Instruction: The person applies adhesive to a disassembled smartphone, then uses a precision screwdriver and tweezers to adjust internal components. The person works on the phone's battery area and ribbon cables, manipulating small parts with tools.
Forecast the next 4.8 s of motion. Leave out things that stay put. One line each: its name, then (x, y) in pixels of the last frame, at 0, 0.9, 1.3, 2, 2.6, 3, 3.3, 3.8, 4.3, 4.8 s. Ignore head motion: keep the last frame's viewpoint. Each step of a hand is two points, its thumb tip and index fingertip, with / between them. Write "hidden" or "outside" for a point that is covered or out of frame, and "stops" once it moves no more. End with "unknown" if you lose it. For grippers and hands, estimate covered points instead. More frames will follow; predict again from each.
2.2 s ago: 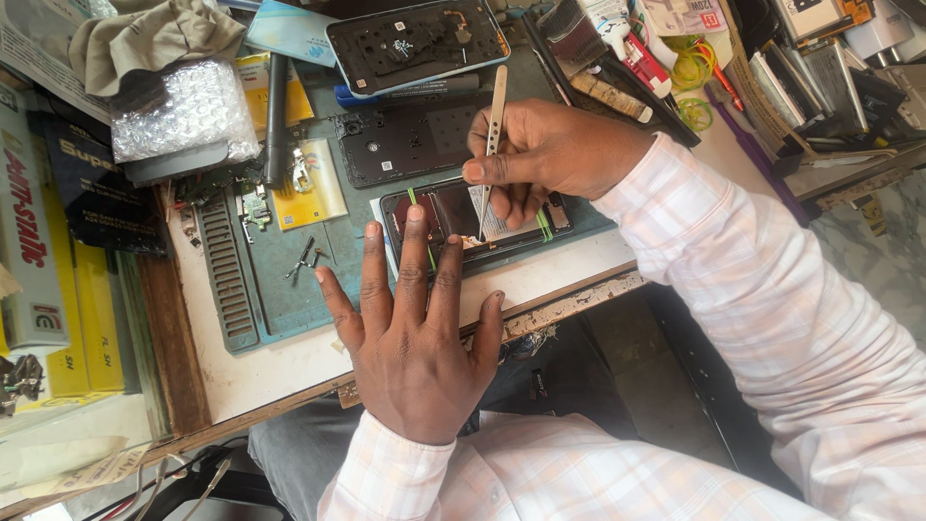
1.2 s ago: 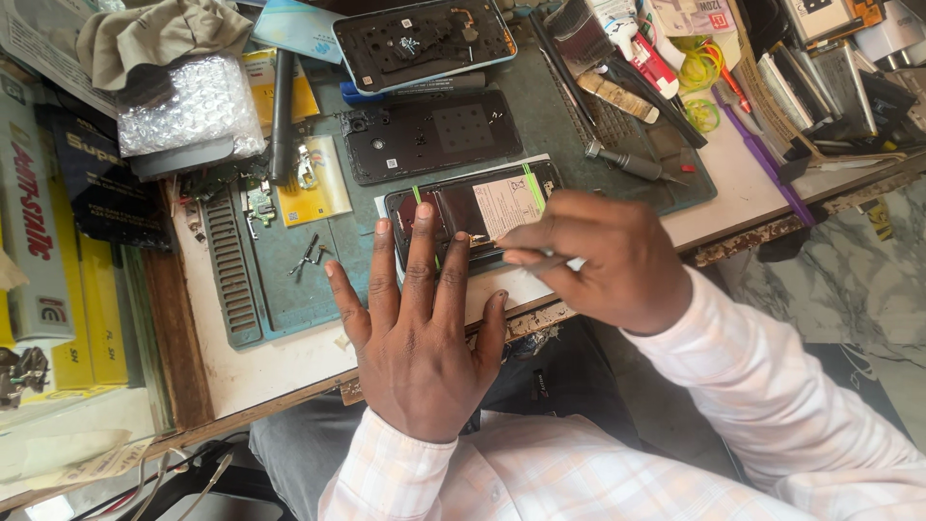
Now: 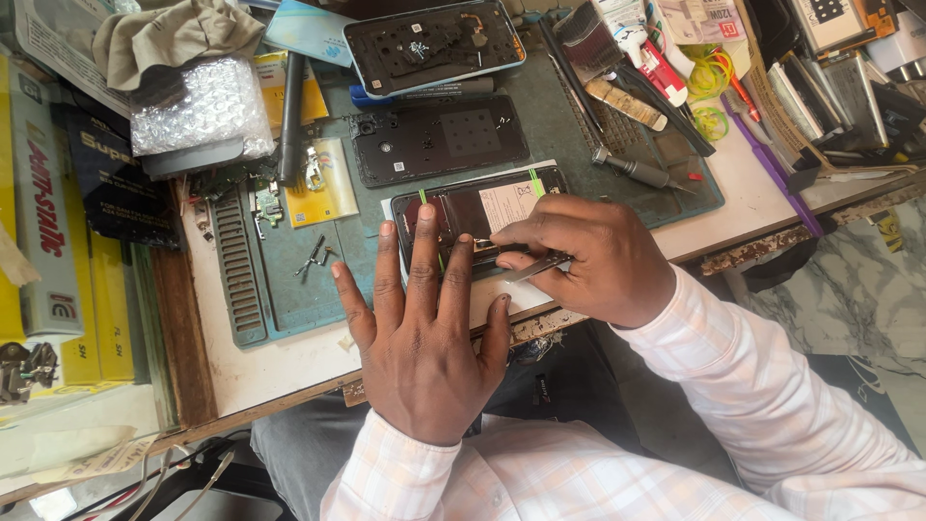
metal tweezers: (550, 263) (538, 281) (540, 291) (541, 280) (544, 275) (543, 275) (540, 280) (536, 291) (549, 270) (542, 271)
left hand: (498, 297)/(463, 240) (491, 308)/(465, 242) (494, 298)/(461, 244) (464, 252)/(462, 231) (476, 243)/(472, 244) (477, 233)/(473, 239) (477, 232)/(470, 241) (477, 232)/(468, 235) (466, 229)/(467, 237) (478, 240)/(466, 243)
right hand: (506, 263)/(500, 234) (506, 270)/(493, 244) (512, 278)/(498, 253) (515, 269)/(501, 248) (519, 267)/(506, 246) (516, 266)/(506, 247) (519, 270)/(506, 251) (504, 278)/(489, 249) (514, 262)/(504, 231) (507, 265)/(500, 238)

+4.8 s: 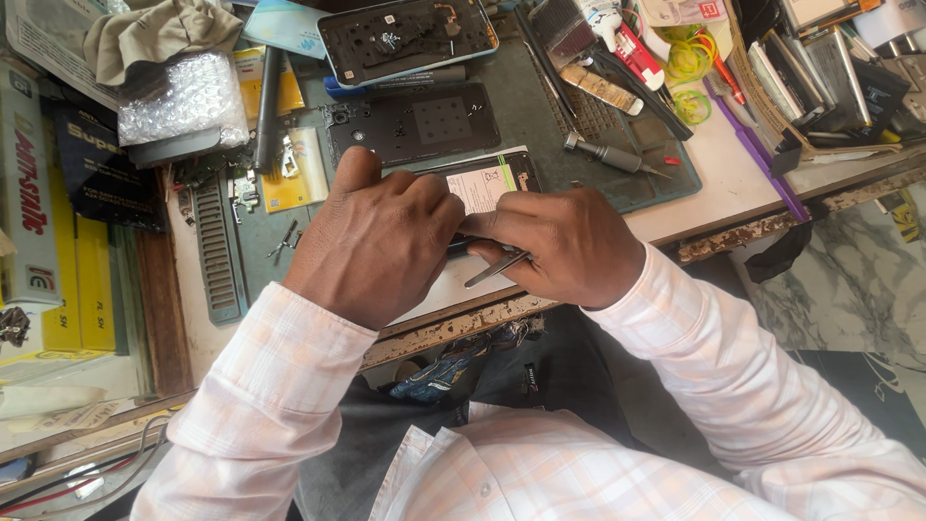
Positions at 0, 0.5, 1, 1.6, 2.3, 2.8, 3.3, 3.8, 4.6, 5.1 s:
metal tweezers: (509, 260) (511, 268) (509, 265) (514, 260) (507, 252) (486, 257) (496, 251) (547, 234) (514, 262) (510, 260)
left hand: (444, 230)/(433, 233) (437, 230)/(429, 239) (441, 236)/(429, 236) (432, 248)/(421, 259) (409, 281)/(409, 238) (421, 289)/(416, 246) (433, 296)/(417, 237) (467, 333)/(441, 237) (463, 331)/(433, 235) (469, 331)/(430, 236)
right hand: (475, 255)/(467, 228) (480, 258)/(469, 234) (477, 256)/(470, 235) (476, 256)/(469, 226) (473, 256)/(459, 229) (486, 260)/(458, 231) (489, 263)/(454, 231) (518, 242)/(501, 208) (489, 270)/(464, 234) (486, 263)/(464, 230)

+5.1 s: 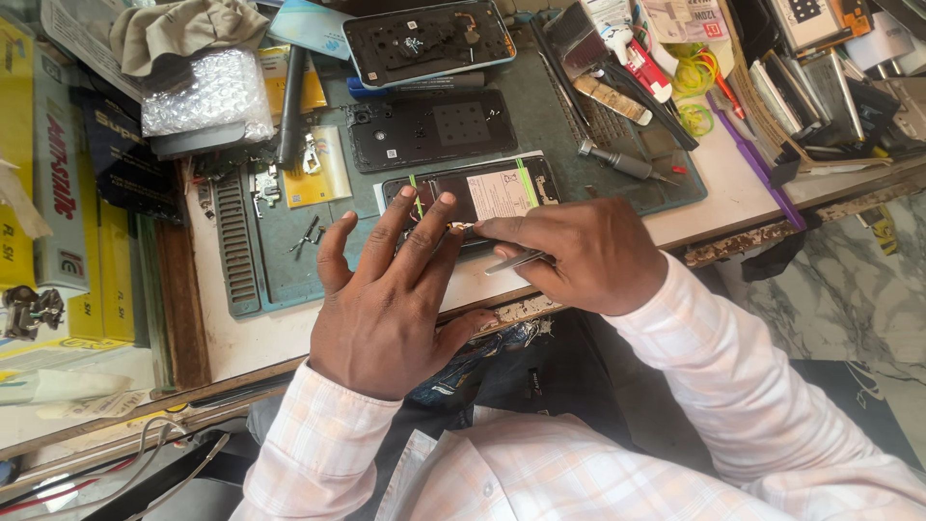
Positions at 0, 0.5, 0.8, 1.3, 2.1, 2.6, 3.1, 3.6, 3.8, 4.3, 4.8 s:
metal tweezers: (530, 256) (590, 209) (673, 114) (586, 91) (576, 77) stops
silver precision screwdriver: (627, 164) (627, 164) (627, 164) (627, 164) (626, 164) (636, 144) (580, 36) (529, 59) (535, 60) (611, 98) (585, 106)
left hand: (489, 324)/(453, 230) (490, 326)/(464, 228) (492, 331)/(464, 232) (449, 268)/(418, 232) (500, 334)/(469, 232) (498, 344)/(473, 234) (494, 317)/(454, 237) (488, 302)/(446, 235) stops
right hand: (506, 259)/(485, 226) (567, 211)/(554, 179) (648, 129)/(649, 102) (583, 110)/(575, 91) (629, 172)/(634, 146) (630, 162)/(636, 138) (567, 53)/outside (517, 85)/(537, 19) (527, 81)/(551, 10) (581, 120)/(632, 35) (554, 133)/(591, 44)

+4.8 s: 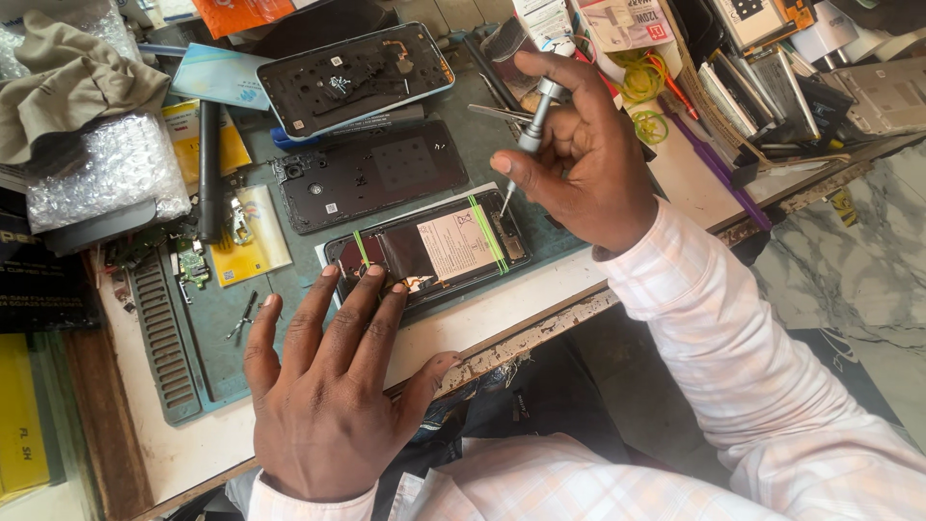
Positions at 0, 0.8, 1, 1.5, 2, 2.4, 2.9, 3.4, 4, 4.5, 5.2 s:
silver precision screwdriver: (530, 139) (517, 136) (519, 137) (509, 161) (523, 162) (514, 159) (517, 165) (522, 172) (518, 164) (515, 151) (477, 80)
right hand: (501, 163)/(528, 63) (489, 155)/(514, 61) (491, 156)/(518, 60) (499, 184)/(502, 92) (489, 191)/(493, 96) (504, 187)/(498, 92) (503, 200)/(506, 101) (503, 197)/(512, 100) (513, 195)/(507, 85) (511, 168)/(521, 63) (467, 101)/(484, 21)

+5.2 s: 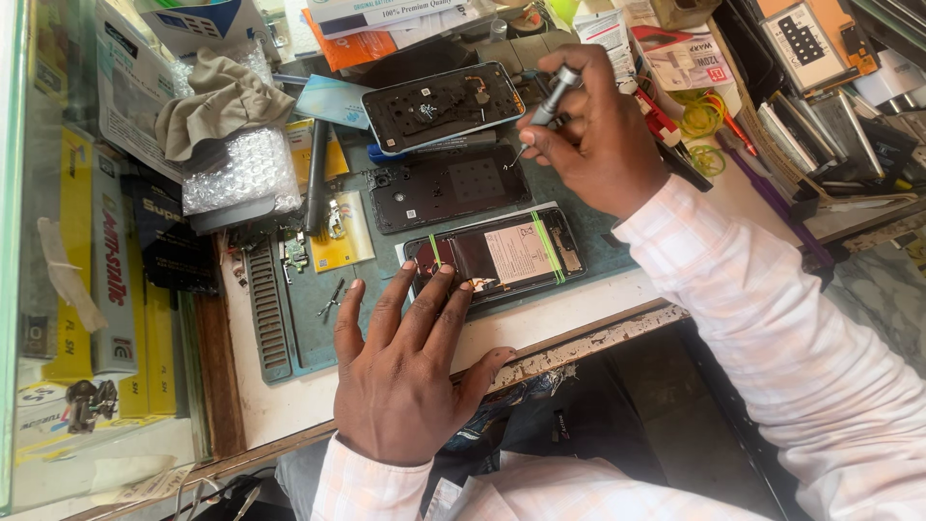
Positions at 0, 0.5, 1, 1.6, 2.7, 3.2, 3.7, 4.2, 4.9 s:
silver precision screwdriver: (543, 114) (631, 170) (624, 172) (608, 168) (596, 184) (608, 184) (612, 182) (593, 183) (589, 188)
right hand: (532, 132)/(551, 66) (598, 191)/(638, 103) (595, 188)/(630, 111) (580, 185)/(613, 107) (580, 213)/(606, 120) (579, 206)/(591, 127) (578, 217)/(593, 135) (573, 223)/(582, 136) (574, 216)/(581, 135)

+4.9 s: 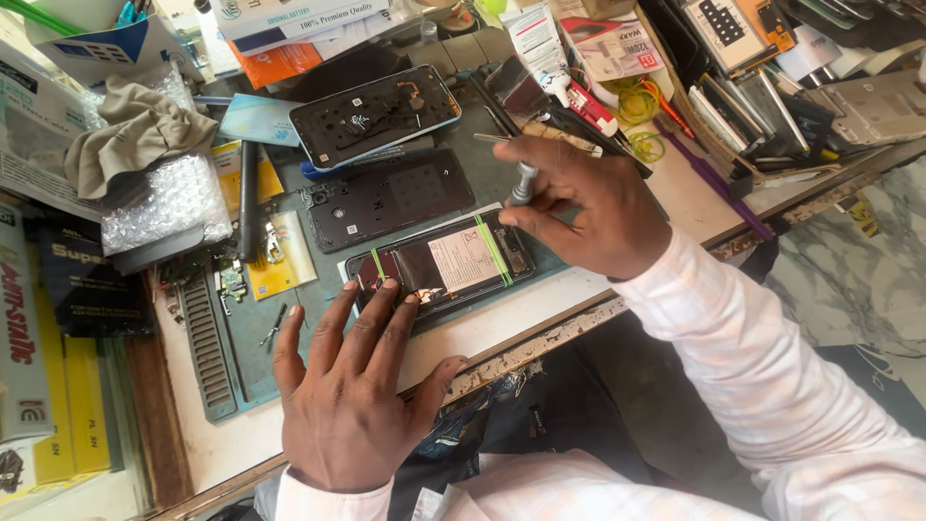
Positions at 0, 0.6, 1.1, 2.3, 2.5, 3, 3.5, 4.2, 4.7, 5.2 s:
silver precision screwdriver: (522, 190) (482, 111) (489, 118) (575, 203) (567, 204) (564, 212) (569, 219) (553, 192) (553, 214) (542, 224)
left hand: (454, 361)/(409, 299) (456, 364)/(409, 303) (454, 364)/(406, 303) (451, 361)/(404, 301) (451, 362)/(404, 301) (451, 363)/(405, 303) (451, 361)/(404, 302) (451, 361)/(405, 302) (453, 357)/(409, 299) (482, 300)/(474, 278)
right hand: (513, 219)/(506, 137) (472, 134)/(484, 84) (478, 134)/(492, 75) (561, 217)/(588, 154) (553, 219)/(579, 157) (552, 227)/(574, 163) (554, 236)/(577, 172) (536, 198)/(559, 137) (537, 224)/(566, 157) (528, 238)/(552, 172)

